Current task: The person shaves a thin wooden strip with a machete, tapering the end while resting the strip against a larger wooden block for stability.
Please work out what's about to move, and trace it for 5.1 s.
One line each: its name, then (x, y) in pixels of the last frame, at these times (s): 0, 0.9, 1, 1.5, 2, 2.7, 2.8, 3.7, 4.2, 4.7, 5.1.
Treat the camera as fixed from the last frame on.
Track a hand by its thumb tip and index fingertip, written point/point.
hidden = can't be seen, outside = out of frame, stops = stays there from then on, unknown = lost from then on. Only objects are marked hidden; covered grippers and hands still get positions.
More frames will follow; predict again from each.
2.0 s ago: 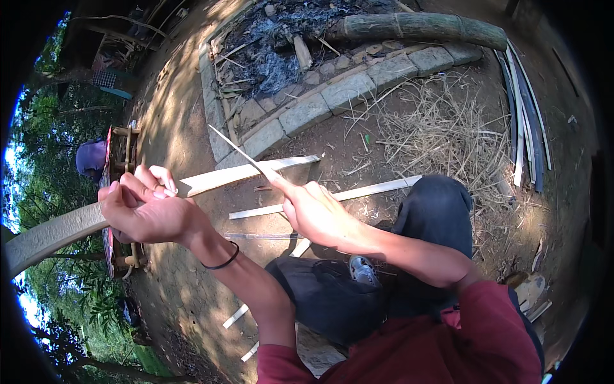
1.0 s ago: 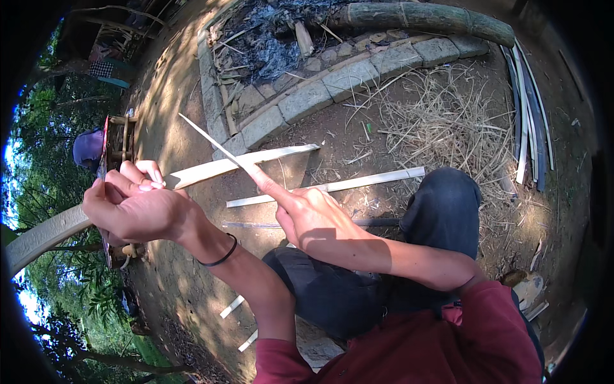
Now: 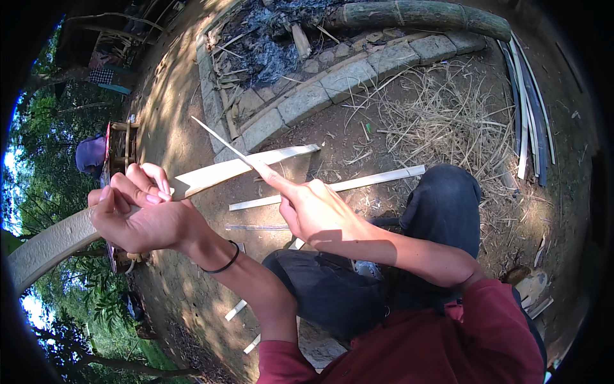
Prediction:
long bamboo strip: (187, 183) (183, 183) (181, 183) (173, 183) (181, 181) (183, 183) (175, 192) (187, 183) (189, 191) (196, 188) (194, 180)
machete with reddish handle: (249, 163) (267, 164) (270, 162) (280, 164) (222, 178) (264, 164) (239, 172) (237, 168) (225, 179) (220, 178) (223, 169)
left hand: (99, 192)/(123, 202) (107, 185)/(124, 188) (104, 185)/(121, 188) (104, 170)/(126, 177) (101, 189)/(118, 199) (101, 184)/(119, 200) (89, 205)/(113, 210) (84, 204)/(100, 183) (94, 211)/(120, 206) (94, 199)/(120, 194) (91, 195)/(108, 180)
right hand: (288, 205)/(266, 166) (299, 201)/(278, 160) (295, 188)/(275, 148) (286, 174)/(273, 139) (273, 228)/(238, 180) (292, 200)/(273, 159) (280, 216)/(255, 168) (282, 217)/(252, 167) (282, 235)/(245, 186) (280, 238)/(237, 182) (284, 230)/(245, 178)

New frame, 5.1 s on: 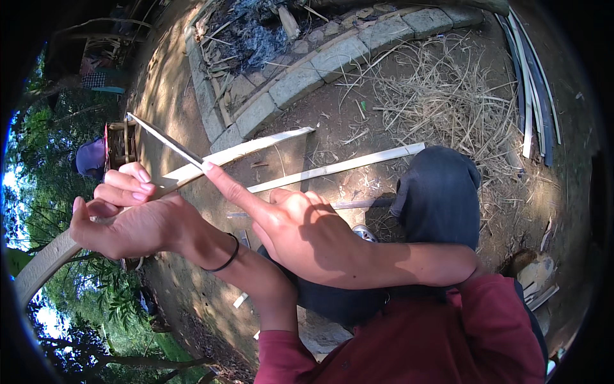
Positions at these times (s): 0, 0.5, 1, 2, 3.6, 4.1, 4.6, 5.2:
long bamboo strip: (171, 181) (170, 187) (169, 191) (162, 198) (164, 199) (158, 203) (154, 207) (154, 213)
machete with reddish handle: (201, 166) (243, 154) (226, 163) (234, 160) (250, 154) (252, 153) (235, 161) (254, 155)
left hand: (76, 210)/(90, 194) (79, 211)/(107, 221) (80, 218)/(101, 210) (83, 223)/(104, 225) (81, 224)/(111, 237) (81, 230)/(85, 218) (79, 228)/(90, 223) (84, 236)/(98, 236)
right hand: (270, 222)/(223, 173) (281, 196)/(254, 151) (279, 205)/(248, 158) (279, 202)/(248, 161) (285, 194)/(263, 157) (281, 192)/(262, 157) (279, 205)/(258, 163) (282, 196)/(268, 161)

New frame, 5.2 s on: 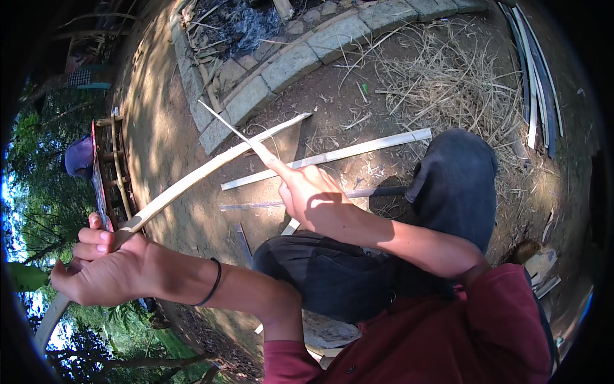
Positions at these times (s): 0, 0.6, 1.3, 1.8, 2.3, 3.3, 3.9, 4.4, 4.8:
long bamboo strip: (134, 223) (135, 222) (136, 226) (135, 229) (136, 225) (135, 223) (135, 224) (154, 179) (168, 151)
machete with reddish handle: (249, 143) (234, 150) (233, 152) (243, 149) (268, 133) (259, 134) (233, 150) (240, 138) (250, 128)
left hand: (59, 263)/(74, 260) (55, 260)/(72, 261) (58, 267)/(75, 264) (57, 269)/(73, 268) (59, 266)/(80, 269) (59, 262)/(75, 266) (64, 264)/(81, 269) (74, 198)/(89, 195) (72, 171)/(84, 157)
right hand: (284, 190)/(266, 150) (279, 197)/(261, 160) (282, 198)/(256, 155) (288, 195)/(265, 155) (294, 174)/(276, 133) (295, 184)/(264, 141) (283, 194)/(253, 153) (283, 186)/(260, 136) (289, 175)/(272, 129)

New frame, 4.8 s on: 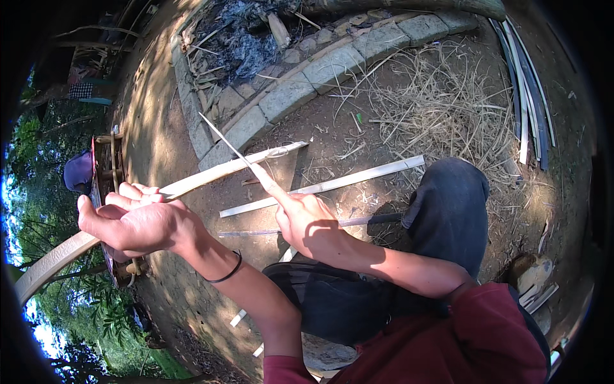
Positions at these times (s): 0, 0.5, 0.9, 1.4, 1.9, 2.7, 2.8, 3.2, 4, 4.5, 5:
long bamboo strip: (175, 189) (170, 185) (169, 178) (154, 188) (165, 205) (174, 240) (175, 239) (179, 239) stops
machete with reddish handle: (249, 164) (275, 157) (279, 159) (287, 161) (236, 183) (255, 191) (263, 180) (282, 164) (286, 162) (248, 186) (241, 192)
left hand: (83, 203)/(93, 189) (80, 197)/(84, 187) (91, 172)/(99, 183) (93, 190)/(102, 198) (102, 218)/(118, 236) (109, 264)/(110, 260) (109, 263)/(111, 259) (111, 264)/(123, 264) (110, 267)/(135, 277) (108, 260)/(135, 276) (108, 269)/(140, 282)
right hand: (287, 209)/(270, 166) (297, 195)/(278, 162) (303, 192)/(290, 160) (303, 193)/(291, 161) (272, 225)/(257, 198) (293, 226)/(269, 193) (295, 218)/(275, 186) (305, 202)/(287, 169) (306, 197)/(293, 165) (284, 225)/(284, 222) (282, 233)/(262, 203)

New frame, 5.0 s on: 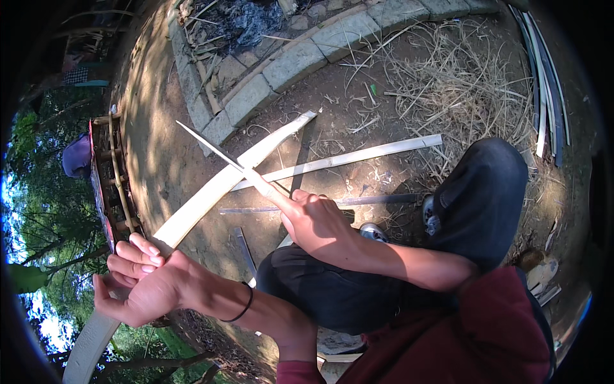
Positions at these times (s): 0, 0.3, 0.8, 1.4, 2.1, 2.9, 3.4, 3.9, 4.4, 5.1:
long bamboo strip: (171, 234) (177, 226) (180, 223) (191, 221) (175, 224) (174, 231) (184, 225) (178, 222) (144, 169) (117, 99)
machete with reddish handle: (243, 170) (240, 168) (235, 174) (279, 138) (252, 166) (244, 162) (249, 157) (288, 127) (273, 130) (304, 104)
left hand: (91, 276)/(127, 286) (98, 274)/(131, 286) (114, 275)/(132, 290) (155, 287)/(140, 289) (99, 338)/(133, 264) (98, 343)/(141, 262) (95, 333)/(148, 263) (86, 318)/(133, 263) (39, 218)/(74, 187) unknown
right hand: (290, 216)/(267, 183) (299, 212)/(264, 167) (293, 229)/(261, 184) (310, 191)/(295, 147) (298, 224)/(278, 184) (297, 221)/(263, 168) (306, 204)/(278, 153) (312, 174)/(295, 130) (305, 173)/(285, 128) (319, 130)/(305, 99)

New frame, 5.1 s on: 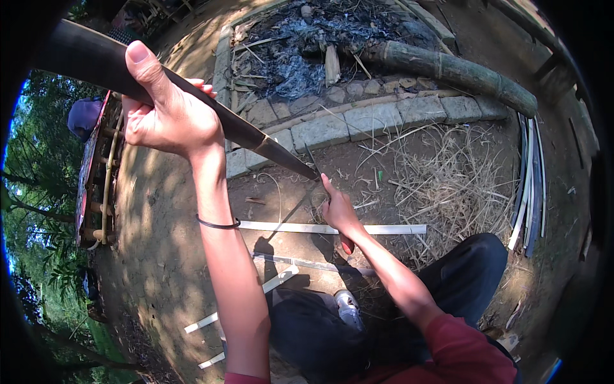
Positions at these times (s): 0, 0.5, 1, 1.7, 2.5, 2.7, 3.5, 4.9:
long bamboo strip: (223, 119) (245, 125) (243, 140) (244, 145) (252, 144) (256, 134) (234, 139) (230, 146)
machete with reddish handle: (320, 177) (322, 179) (318, 178) (318, 179) (313, 178) (327, 187) (305, 175) (320, 186)
left hand: (134, 46)/(168, 70) (156, 32)/(187, 58) (153, 33)/(189, 62) (151, 39)/(195, 73) (153, 52)/(203, 103) (141, 57)/(197, 109) (111, 95)/(167, 110) (105, 106)/(150, 131)

